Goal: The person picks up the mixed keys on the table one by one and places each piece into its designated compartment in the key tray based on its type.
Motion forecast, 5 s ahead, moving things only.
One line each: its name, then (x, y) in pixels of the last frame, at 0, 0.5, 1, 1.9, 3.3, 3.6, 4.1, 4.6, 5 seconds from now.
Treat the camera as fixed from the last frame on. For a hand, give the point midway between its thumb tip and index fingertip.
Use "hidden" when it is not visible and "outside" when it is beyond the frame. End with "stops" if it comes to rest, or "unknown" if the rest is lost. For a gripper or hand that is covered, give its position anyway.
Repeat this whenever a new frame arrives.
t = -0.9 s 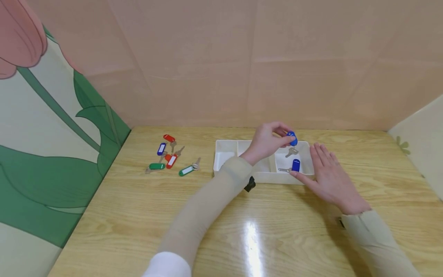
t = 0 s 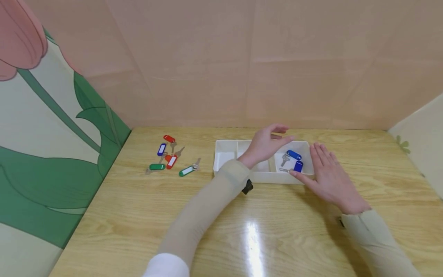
left hand: (300, 133) (299, 132) (298, 134) (289, 134) (256, 133) (252, 134) (245, 138) (237, 141) (228, 142)

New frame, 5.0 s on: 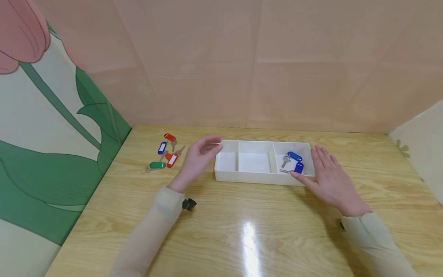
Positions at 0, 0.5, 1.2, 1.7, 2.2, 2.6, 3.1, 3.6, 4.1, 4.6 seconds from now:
left hand: (229, 142) (217, 144) (204, 144) (191, 142) (179, 136) (172, 130) (169, 125) (169, 132) (173, 138) (170, 141)

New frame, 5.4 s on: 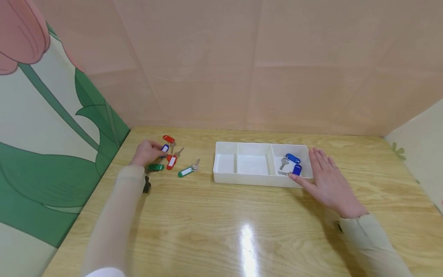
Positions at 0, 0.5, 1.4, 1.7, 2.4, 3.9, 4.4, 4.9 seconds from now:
brass key with white-labeled blue tag: (165, 150) (165, 150) (167, 153) (167, 152) (165, 146) (175, 135) (179, 140) (182, 145)
left hand: (173, 151) (173, 152) (172, 151) (171, 149) (168, 140) (175, 128) (180, 133) (183, 138)

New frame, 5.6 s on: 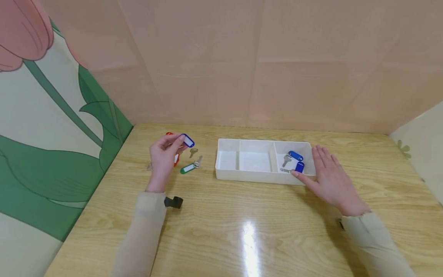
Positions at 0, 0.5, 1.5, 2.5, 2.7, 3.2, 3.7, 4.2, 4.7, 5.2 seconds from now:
brass key with white-labeled blue tag: (189, 142) (192, 142) (203, 144) (216, 148) (218, 148) (222, 149) (226, 149) (232, 150) (238, 152) (243, 150)
left hand: (191, 136) (194, 135) (206, 137) (220, 141) (222, 141) (226, 142) (230, 141) (236, 142) (244, 144) (249, 143)

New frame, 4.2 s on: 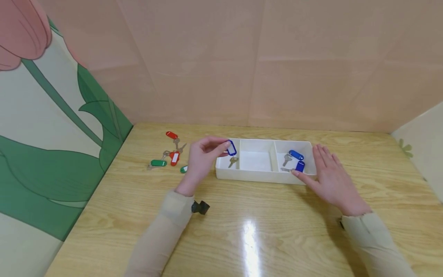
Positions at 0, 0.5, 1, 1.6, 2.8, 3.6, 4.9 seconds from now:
brass key with white-labeled blue tag: (232, 150) (238, 151) (243, 150) (252, 150) (265, 151) (274, 151) (295, 147)
left hand: (236, 142) (244, 144) (249, 142) (258, 143) (273, 144) (282, 141) (305, 138)

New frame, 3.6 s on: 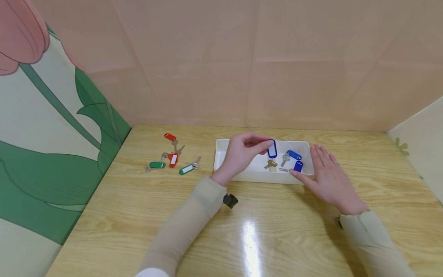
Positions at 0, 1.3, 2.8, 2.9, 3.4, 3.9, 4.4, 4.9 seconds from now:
brass key with white-labeled blue tag: (272, 152) (292, 147) (290, 158) stops
left hand: (280, 142) (302, 138) (287, 133) (286, 133) (285, 135) (277, 133) (268, 134) (254, 134)

